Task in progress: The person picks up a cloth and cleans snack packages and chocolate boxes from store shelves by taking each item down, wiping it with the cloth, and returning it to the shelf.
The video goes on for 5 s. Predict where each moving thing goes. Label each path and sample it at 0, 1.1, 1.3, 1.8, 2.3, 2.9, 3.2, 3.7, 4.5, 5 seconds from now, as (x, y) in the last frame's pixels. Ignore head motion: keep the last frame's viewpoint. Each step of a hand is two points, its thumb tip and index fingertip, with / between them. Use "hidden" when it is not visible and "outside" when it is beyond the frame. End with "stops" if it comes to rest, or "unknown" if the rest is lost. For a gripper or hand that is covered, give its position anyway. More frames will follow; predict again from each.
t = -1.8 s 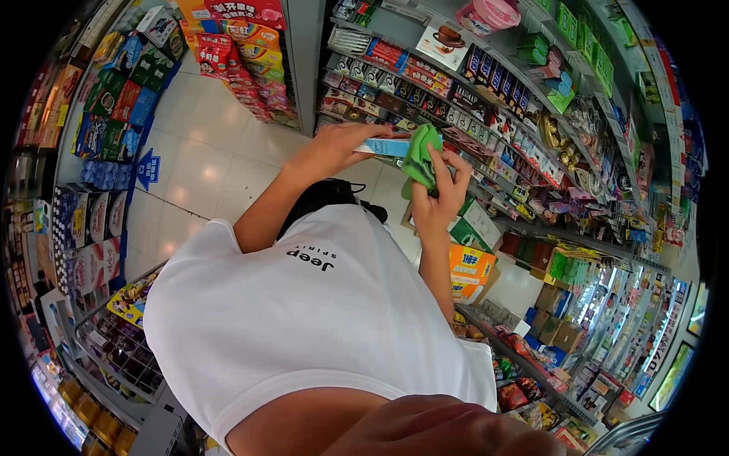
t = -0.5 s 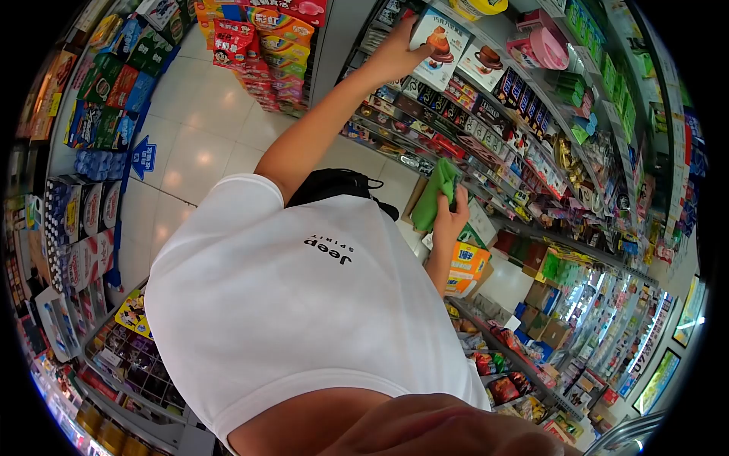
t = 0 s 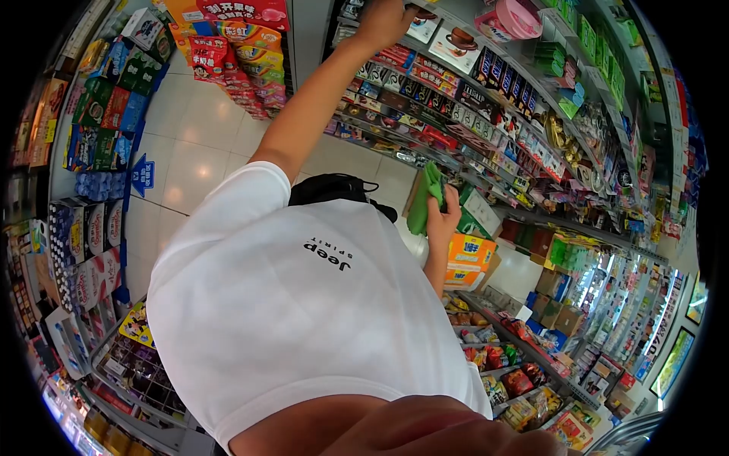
green cleaning cloth: (426, 197) (440, 198) (442, 200) (443, 199) (445, 188) (465, 163) (469, 175) (455, 179) (452, 171) (442, 169)
small red and green candy pack: hidden hidden hidden hidden (402, 83) (455, 148) (465, 157) (456, 146) (445, 147) (436, 149)
left hand: (414, 13)/outside (376, 9)/(378, 3) (377, 12)/outside (391, 9)/outside (391, 89)/(402, 71) (444, 155)/(455, 127) (450, 170)/(468, 139) (440, 158)/(461, 123) (438, 164)/(446, 135) (425, 158)/(433, 131)
right hand: (432, 197)/(439, 184) (446, 198)/(452, 185) (450, 198)/(456, 186) (450, 199)/(456, 186) (456, 185)/(462, 173) (447, 176)/(472, 153) (458, 184)/(478, 165) (454, 187)/(470, 166) (448, 181)/(463, 160) (445, 168)/(456, 152)

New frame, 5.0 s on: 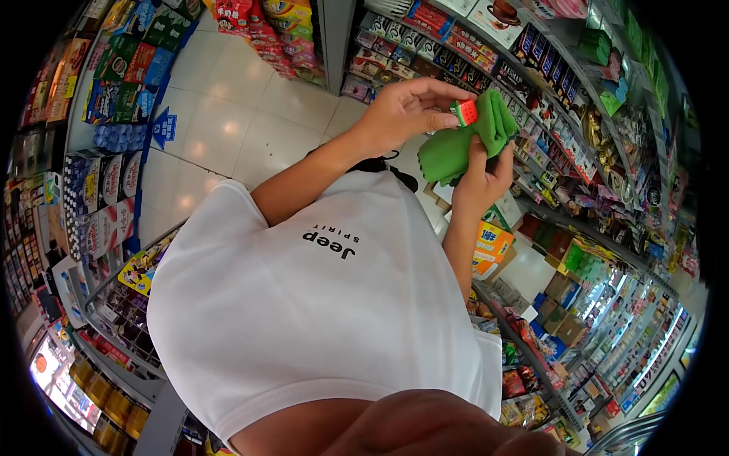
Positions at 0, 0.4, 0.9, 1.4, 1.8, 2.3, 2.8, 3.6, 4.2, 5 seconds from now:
green cleaning cloth: (469, 137) (440, 126) (436, 114) (444, 136) (442, 151) (446, 155) stops
small red and green candy pack: (465, 112) (440, 77) (437, 66) outside outside hidden hidden hidden hidden hidden
left hand: (451, 120)/(464, 93) (430, 93)/(434, 63) (425, 78)/(430, 54) outside outside outside outside outside outside (455, 0)/outside
right hand: (473, 136)/(486, 121) (441, 135)/(455, 111) (436, 123)/(449, 99) (450, 141)/(461, 123) (450, 153)/(458, 139) (452, 160)/(462, 143) stops

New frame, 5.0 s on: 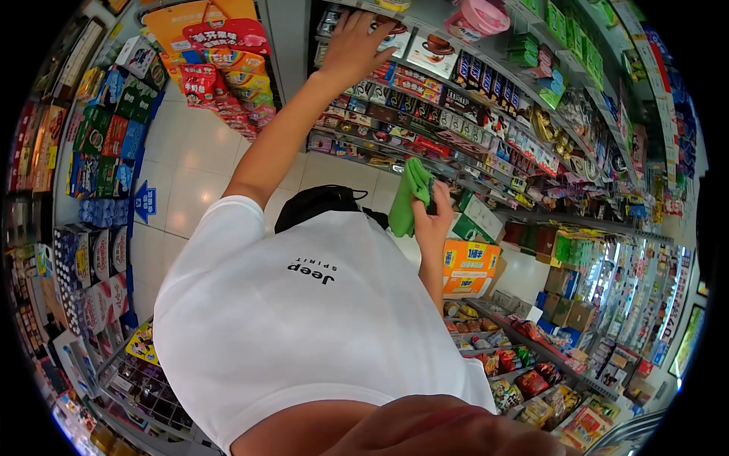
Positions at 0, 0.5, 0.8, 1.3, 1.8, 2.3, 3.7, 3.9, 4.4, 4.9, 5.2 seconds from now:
green cleaning cloth: (409, 196) (419, 196) (426, 200) (463, 205) (475, 209) (487, 215) (492, 205) (490, 206) (491, 211) (487, 212) (496, 214)
Snickers bar: (475, 73) (475, 73) (475, 73) (475, 73) (475, 73) (475, 73) (476, 72) (471, 66) (475, 71) (449, 104) (456, 170)
left hand: (392, 48)/(397, 27) (429, 78)/(439, 60) (458, 88)/(464, 76) (463, 83)/(466, 71) (471, 83)/(476, 71) (481, 82)/(476, 66) (487, 77)/(472, 55) (481, 77)/(461, 56) (483, 76)/(473, 63) (443, 111)/(438, 106) (453, 174)/(458, 163)
right hand: (417, 199)/(423, 182) (425, 202)/(433, 183) (432, 205)/(439, 187) (468, 210)/(474, 193) (481, 212)/(487, 196) (491, 218)/(496, 203) (497, 207)/(501, 194) (494, 208)/(498, 194) (495, 212)/(498, 198) (492, 213)/(497, 202) (502, 213)/(505, 204)

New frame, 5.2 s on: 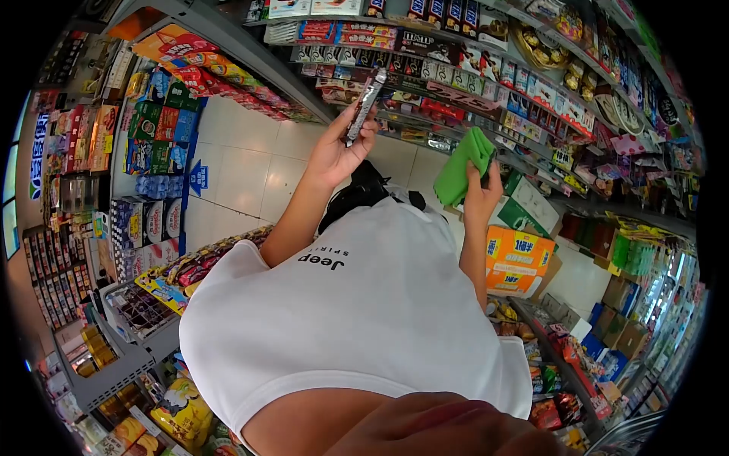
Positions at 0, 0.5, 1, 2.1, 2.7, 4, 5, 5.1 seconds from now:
green cleaning cloth: (464, 166) (454, 152) (469, 152) (440, 167) (478, 146) (471, 150) (470, 157) (471, 156)
Snickers bar: (366, 106) (442, 130) (445, 133) (444, 120) (458, 123) (376, 46) outside outside
left hand: (350, 108)/(368, 98) (432, 142)/(438, 122) (429, 134)/(442, 118) (421, 136)/(441, 127) (443, 146)/(452, 110) (381, 53)/(379, 29) (385, 2)/outside (385, 3)/outside
right hand: (470, 165)/(478, 153) (450, 163)/(468, 141) (450, 170)/(468, 148) (444, 181)/(450, 157) (470, 155)/(487, 131) (478, 145)/(482, 135) stops

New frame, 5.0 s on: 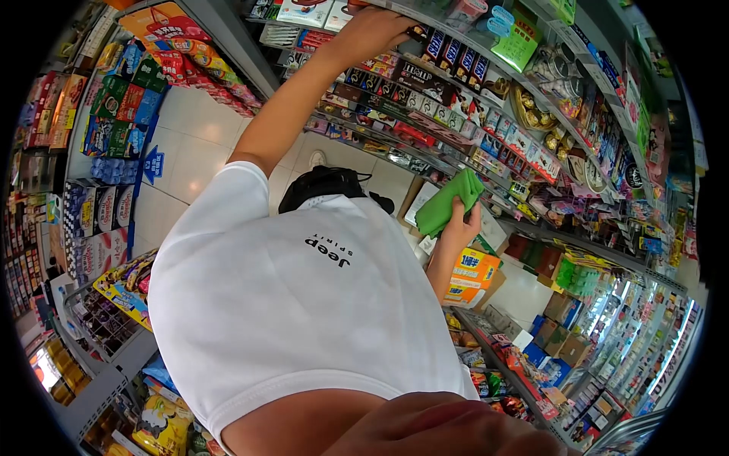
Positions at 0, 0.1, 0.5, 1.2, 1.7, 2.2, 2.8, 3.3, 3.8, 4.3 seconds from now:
green cleaning cloth: (449, 202) (450, 202) (454, 196) (447, 187) (504, 209) (488, 234) (459, 245) (473, 349) (486, 303) (515, 284)
Snickers bar: (411, 31) (417, 31) (402, 39) (398, 38) (410, 35) (410, 35) (410, 35) (410, 35) (410, 35) hidden
left hand: (406, 38)/(420, 22) (405, 38)/(416, 23) (401, 42)/(421, 24) (389, 58)/(416, 25) (397, 66)/(419, 29) (415, 117)/(425, 79) (349, 191)/(354, 163) (310, 207)/(311, 182) (333, 227)/(325, 203) (392, 246)/(386, 222)
right hand: (459, 197)/(463, 189) (459, 196)/(466, 187) (463, 189)/(469, 180) (458, 182)/(462, 175) (515, 212)/(526, 205) (499, 233)/(503, 227) (466, 245)/(473, 239) (474, 331)/(477, 308) (503, 308)/(508, 292) (535, 311)/(538, 298)

